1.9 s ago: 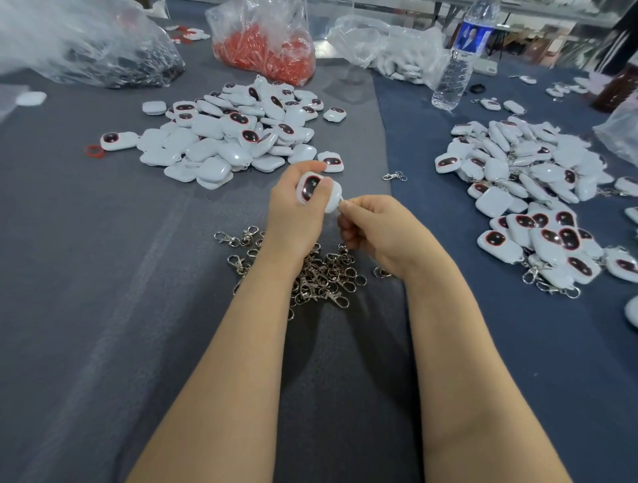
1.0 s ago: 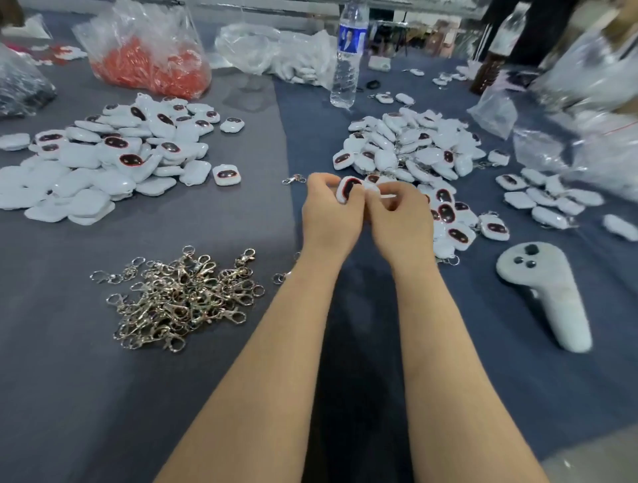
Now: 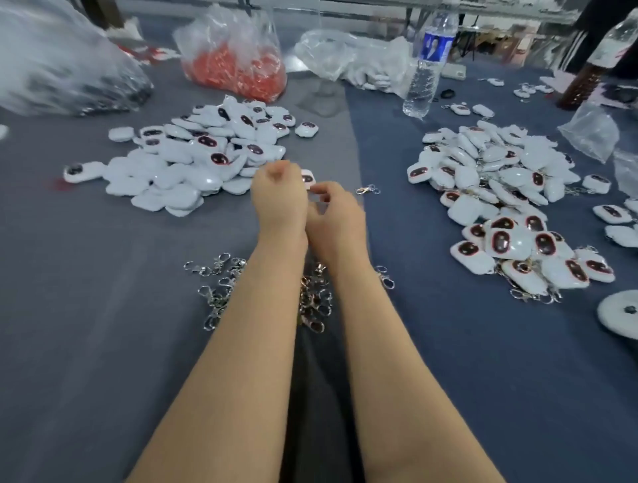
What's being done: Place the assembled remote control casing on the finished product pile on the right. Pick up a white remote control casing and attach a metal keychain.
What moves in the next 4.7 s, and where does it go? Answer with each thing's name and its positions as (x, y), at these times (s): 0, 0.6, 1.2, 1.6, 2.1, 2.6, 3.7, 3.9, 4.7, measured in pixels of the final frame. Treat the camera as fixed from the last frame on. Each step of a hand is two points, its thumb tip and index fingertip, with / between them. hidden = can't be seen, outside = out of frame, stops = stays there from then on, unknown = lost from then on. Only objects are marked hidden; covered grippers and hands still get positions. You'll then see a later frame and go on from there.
bunch of white remote casings: (169, 177) (191, 176) (237, 203) (255, 212) (224, 212) (241, 222) (191, 243) stops
left hand: (291, 173)/(299, 169) (192, 148)/(184, 136) (186, 167)/(199, 178) (121, 171)/(105, 153) (141, 139)/(153, 142) (223, 169)/(223, 166) (261, 200)/(269, 191) (261, 204)/(269, 195) (167, 206)/(179, 194)
right hand: (310, 202)/(310, 187) (275, 152)/(282, 156) (204, 162)/(218, 180) (148, 146)/(142, 128) (195, 148)/(209, 165) (222, 153)/(228, 166) (276, 231)/(266, 216) (279, 231)/(265, 216) (250, 282)/(265, 264)

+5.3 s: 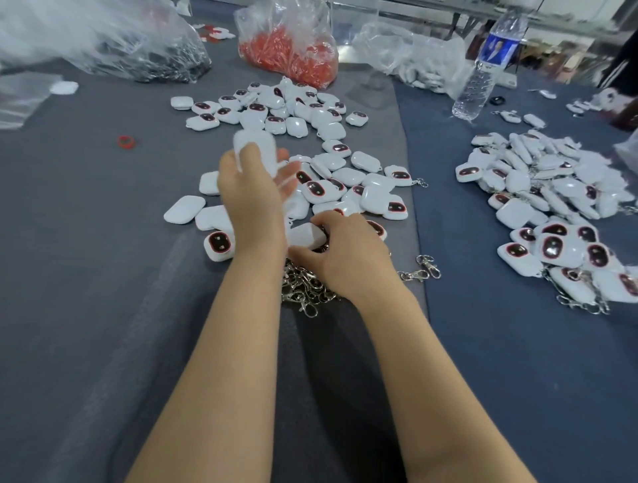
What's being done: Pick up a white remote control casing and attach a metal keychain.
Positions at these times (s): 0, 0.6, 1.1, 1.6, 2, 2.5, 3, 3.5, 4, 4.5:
white remote casing: (255, 152) (298, 175) (302, 180) (325, 191) (338, 202) (338, 199) (338, 200) (340, 202) (338, 202) (345, 204)
metal keychain clasp: hidden hidden (327, 248) (360, 208) (367, 209) (372, 196) (364, 189) stops
left hand: (252, 154)/(266, 145) (296, 173)/(293, 165) (306, 177)/(299, 177) (352, 181)/(358, 183) (365, 196)/(367, 195) (366, 188)/(368, 198) (359, 189)/(365, 197) (356, 191)/(359, 198) (352, 191)/(358, 197) (362, 189)/(359, 192)
right hand: (283, 245)/(309, 224) (308, 262)/(316, 254) (322, 233)/(328, 236) (364, 192)/(358, 207) (367, 186)/(362, 202) (380, 180)/(369, 185) (369, 191)/(369, 187) (366, 196)/(368, 193) (364, 195)/(363, 193) (373, 192)/(364, 197)

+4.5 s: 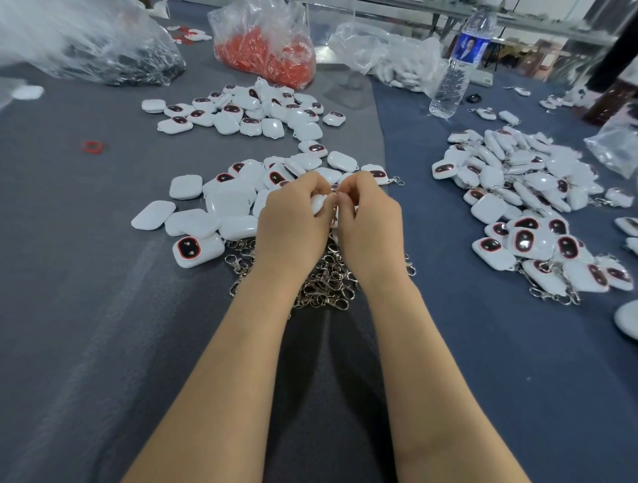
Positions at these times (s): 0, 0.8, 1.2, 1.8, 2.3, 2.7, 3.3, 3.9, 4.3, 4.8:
metal keychain clasp: (335, 193) (332, 191) (333, 193) (330, 194) (332, 197) (345, 209) (346, 210) (341, 199) (332, 206) (335, 188)
left hand: (334, 189)/(331, 191) (328, 187)/(330, 190) (327, 188)/(329, 191) (321, 190)/(324, 196) (322, 192)/(330, 202) (307, 191)/(323, 180) (324, 190)/(336, 180) (323, 188)/(316, 178) (321, 193)/(317, 184) (317, 184)/(326, 187)
right hand: (345, 192)/(336, 197) (342, 191)/(334, 189) (343, 197)/(337, 191) (332, 197)/(332, 193) (330, 199)/(335, 198) (352, 199)/(348, 194) (356, 197)/(351, 191) (350, 199)/(344, 196) (343, 206)/(336, 207) (341, 187)/(331, 181)

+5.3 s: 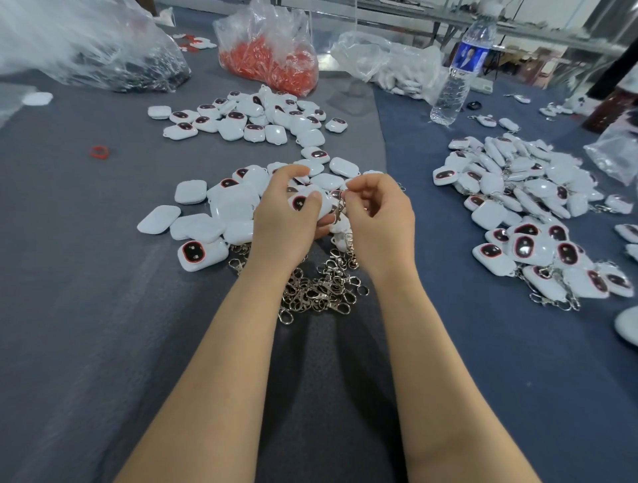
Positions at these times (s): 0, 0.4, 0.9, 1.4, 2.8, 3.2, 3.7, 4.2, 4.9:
white remote casing: (309, 202) (311, 208) (313, 206) (313, 208) (325, 208) (325, 209) (323, 207) (316, 205) (326, 195)
left hand: (312, 193)/(315, 170) (328, 201)/(329, 203) (324, 198)/(326, 202) (323, 200)/(325, 202) (332, 205)/(333, 181) (329, 206)/(331, 185) (323, 209)/(327, 187) (324, 191)/(332, 188) (334, 190)/(326, 177)
right hand: (350, 192)/(346, 184) (340, 193)/(337, 188) (338, 200)/(337, 193) (341, 202)/(336, 191) (354, 204)/(346, 201) (350, 205)/(344, 203) (344, 216)/(337, 214) (342, 189)/(337, 185) (339, 204)/(337, 217)

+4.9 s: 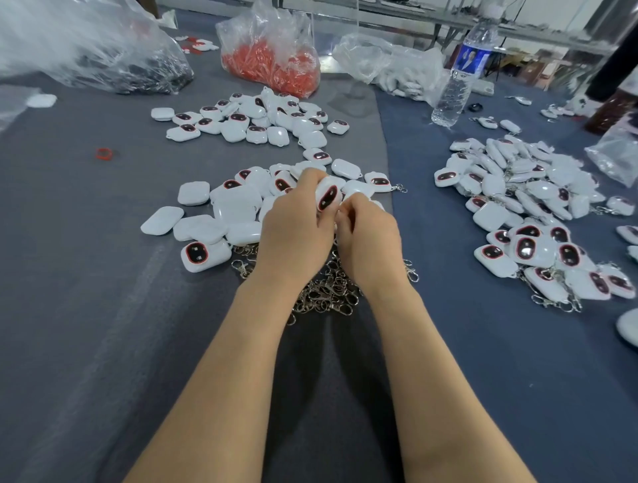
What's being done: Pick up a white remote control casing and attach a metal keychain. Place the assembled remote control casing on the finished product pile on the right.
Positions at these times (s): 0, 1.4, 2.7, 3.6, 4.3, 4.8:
white remote casing: (328, 196) (311, 194) (354, 197) (544, 243) (534, 246) (534, 246)
white remote casing: hidden hidden hidden hidden (366, 206) (322, 189)
left hand: (336, 192)/(329, 179) (314, 189)/(323, 193) (350, 180)/(349, 165) (523, 232)/(517, 218) (307, 169)/(310, 163) (322, 184)/(315, 174)
right hand: (341, 206)/(340, 219) (336, 196)/(333, 190) (366, 195)/(354, 200) (556, 259)/(562, 239) (365, 209)/(372, 217) (328, 206)/(339, 199)

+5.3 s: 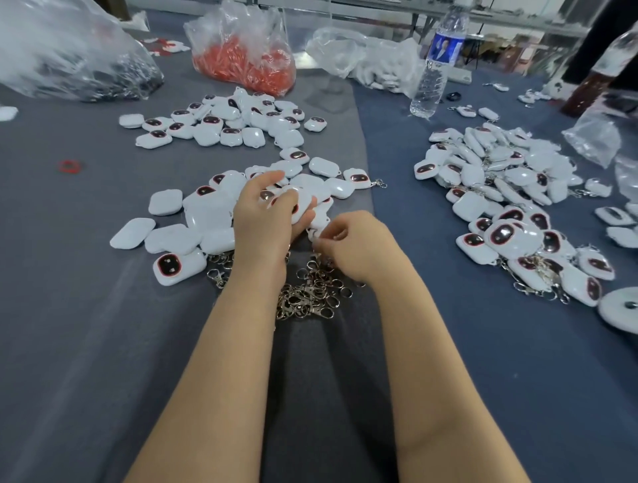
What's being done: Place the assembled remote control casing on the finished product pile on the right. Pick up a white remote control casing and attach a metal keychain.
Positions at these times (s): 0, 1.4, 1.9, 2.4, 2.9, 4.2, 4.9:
white remote casing: (291, 202) (301, 208) stops
metal keychain clasp: (318, 255) (331, 202) (323, 200) (328, 201) (326, 203) (326, 200) (326, 207)
left hand: (289, 195)/(288, 175) (324, 195)/(327, 196) (316, 194)/(320, 198) stops
right hand: (311, 237)/(315, 243) (341, 205)/(338, 203) (328, 199)/(320, 201) (334, 192)/(324, 199) (330, 200)/(323, 200) (329, 200)/(330, 196) (332, 204)/(330, 202)

